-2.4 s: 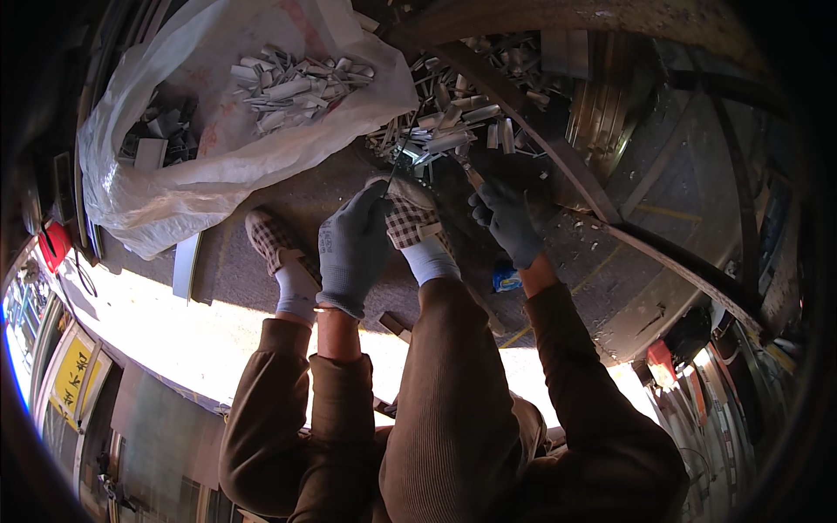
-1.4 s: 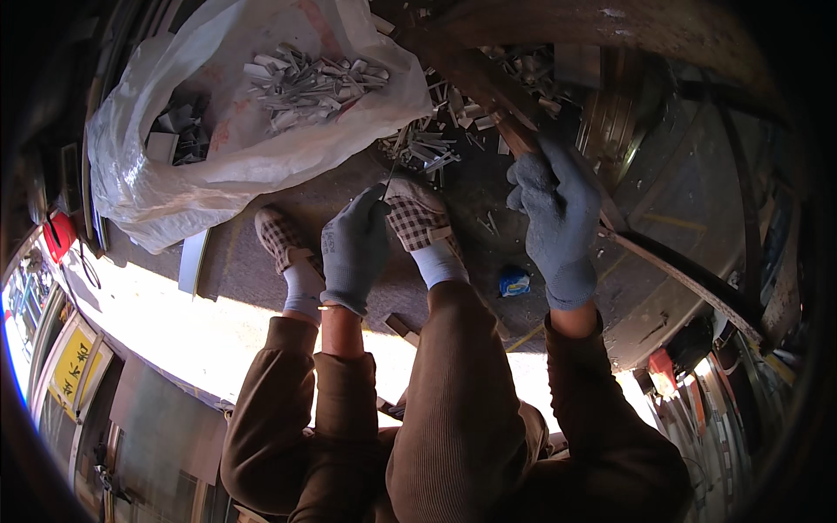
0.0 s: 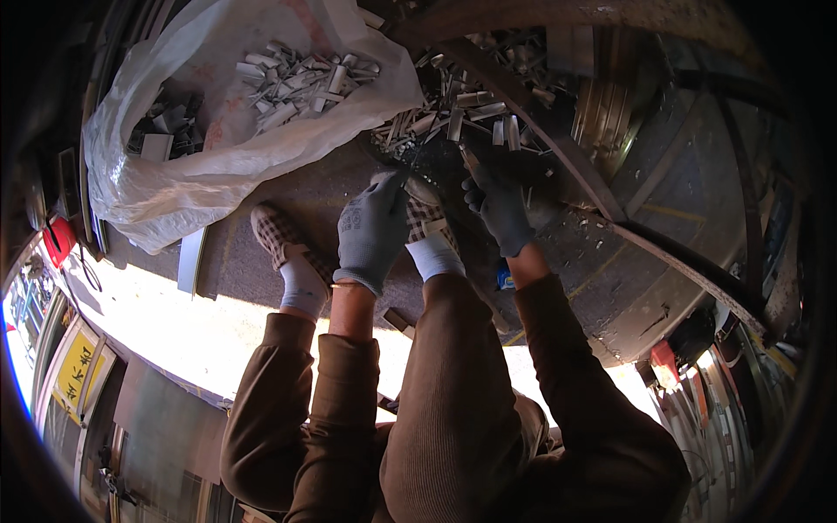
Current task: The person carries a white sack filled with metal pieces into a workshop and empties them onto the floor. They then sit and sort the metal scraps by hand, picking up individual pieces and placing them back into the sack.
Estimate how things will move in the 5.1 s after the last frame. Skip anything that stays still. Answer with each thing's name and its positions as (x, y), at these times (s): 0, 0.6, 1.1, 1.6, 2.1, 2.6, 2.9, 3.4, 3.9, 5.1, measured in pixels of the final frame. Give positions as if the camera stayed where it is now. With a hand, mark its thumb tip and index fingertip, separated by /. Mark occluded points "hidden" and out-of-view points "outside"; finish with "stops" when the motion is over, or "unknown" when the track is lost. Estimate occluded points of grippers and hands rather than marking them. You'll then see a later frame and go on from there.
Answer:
wooden-handled putty knife: (466, 154) (476, 166) (423, 83) (482, 191) (438, 161) (471, 186) (502, 185) (459, 100) (408, 151) (495, 159)
thin metal rod tool: (411, 163) (383, 159) (383, 152) (399, 167) (391, 164) (370, 172) hidden hidden hidden (430, 157)
flat silver metal offcut: hidden (471, 143) (396, 48) (306, 83) stops
short silver metal channel piece: hidden hidden hidden hidden hidden (440, 159) (467, 153) hidden hidden hidden
left hand: (401, 191)/(406, 172) (371, 199)/(373, 182) (370, 201)/(371, 181) (377, 215)/(380, 196) (374, 207)/(377, 191) (354, 209)/(359, 189) (354, 209)/(361, 191) (355, 208)/(359, 191) (363, 208)/(366, 190) (414, 195)/(418, 170)
right hand: (478, 167)/(469, 171) (500, 198)/(492, 198) (479, 168)/(474, 128) (511, 225)/(501, 218) (456, 181)/(449, 182) (492, 207)/(481, 205) (528, 220)/(517, 216) (505, 167)/(503, 127) (434, 176)/(439, 164) (516, 196)/(522, 174)

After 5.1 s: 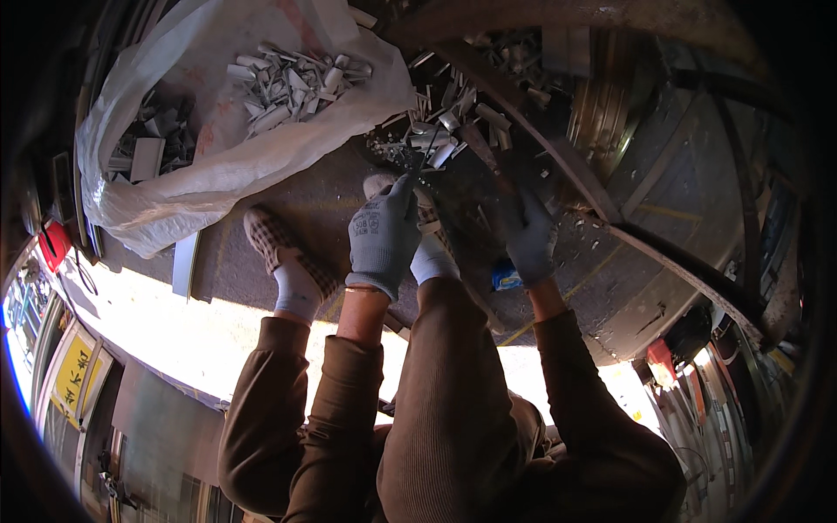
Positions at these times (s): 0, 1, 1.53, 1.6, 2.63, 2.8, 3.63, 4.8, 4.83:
wooden-handled putty knife: (489, 160) (483, 186) (475, 162) (476, 162) (481, 133) (496, 198) (463, 174) (434, 169) (447, 171)
thin metal rod tool: (424, 158) (409, 165) (397, 167) (395, 167) (377, 174) (380, 175) (388, 173) (378, 173) (377, 173)
left hand: (407, 197)/(411, 172) (397, 213)/(399, 194) (389, 210)/(390, 189) (387, 208)/(386, 188) (372, 210)/(371, 191) (374, 211)/(373, 193) (377, 211)/(379, 193) (364, 207)/(366, 188) (364, 207)/(366, 187)
right hand: (511, 197)/(517, 175) (506, 214)/(499, 211) (492, 180)/(485, 184) (493, 182)/(487, 185) (517, 194)/(507, 166) (523, 237)/(515, 231) (484, 199)/(477, 197) (469, 203)/(474, 183) (477, 201)/(482, 183)

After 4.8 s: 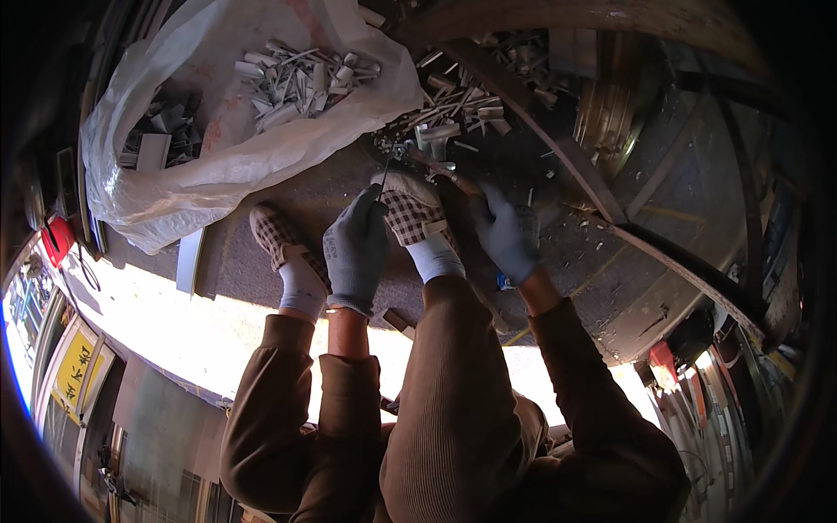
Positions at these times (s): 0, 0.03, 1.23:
wooden-handled putty knife: (441, 169) (454, 171) (475, 162)
thin metal rod tool: (386, 171) (385, 172) (404, 169)
left hand: (371, 205)/(374, 187) (371, 205)/(374, 186) (393, 202)/(396, 183)
right hand: (475, 202)/(480, 183) (483, 201)/(488, 183) (490, 191)/(484, 190)

